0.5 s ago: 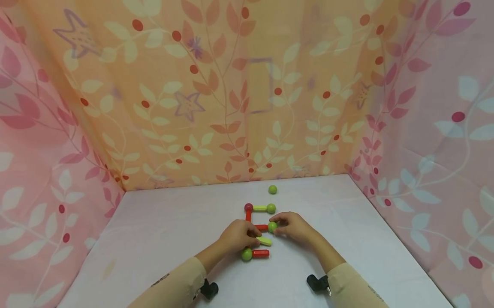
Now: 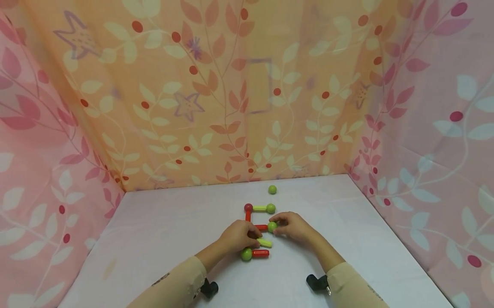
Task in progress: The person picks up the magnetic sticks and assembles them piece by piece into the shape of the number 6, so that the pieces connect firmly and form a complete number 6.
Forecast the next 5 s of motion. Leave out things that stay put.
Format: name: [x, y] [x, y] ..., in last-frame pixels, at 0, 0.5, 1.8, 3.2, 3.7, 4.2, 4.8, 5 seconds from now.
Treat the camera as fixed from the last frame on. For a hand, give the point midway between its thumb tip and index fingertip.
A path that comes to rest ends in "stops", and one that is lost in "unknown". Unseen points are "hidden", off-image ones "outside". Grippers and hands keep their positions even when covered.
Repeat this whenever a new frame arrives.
yellow-green magnetic stick: [265, 243] [264, 243] [264, 243] [264, 244] [273, 239] [281, 237] [279, 236] [277, 237]
left hand: [260, 243] [259, 236] [258, 230] stops
right hand: [271, 228] [271, 228] [270, 224] [261, 245] [271, 241] [280, 237] [277, 238] [275, 239]

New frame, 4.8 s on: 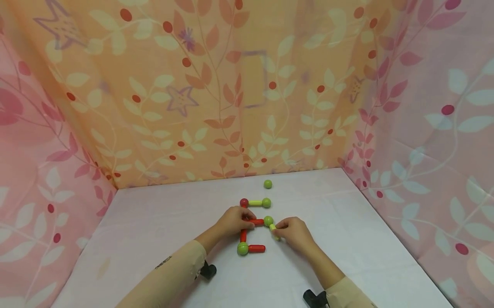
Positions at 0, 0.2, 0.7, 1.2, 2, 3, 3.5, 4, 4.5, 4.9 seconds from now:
left hand: [254, 225] [254, 225] [254, 225] [254, 225] [253, 245] [252, 252] stops
right hand: [273, 233] [272, 234] [268, 234] [268, 236] [269, 237] [269, 237] [271, 232] [271, 201] [270, 184] [271, 182]

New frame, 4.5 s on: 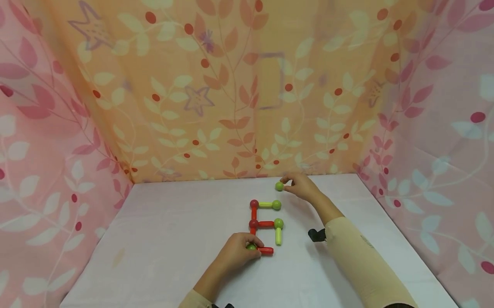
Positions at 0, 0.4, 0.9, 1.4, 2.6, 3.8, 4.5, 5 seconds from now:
green magnetic ball: [279, 187] [279, 187] [279, 187] [279, 185] [280, 211] [279, 247] [279, 251] [279, 252]
right hand: [282, 186] [283, 184] [279, 186] [279, 185] [279, 211] [277, 249] [278, 252] [277, 245]

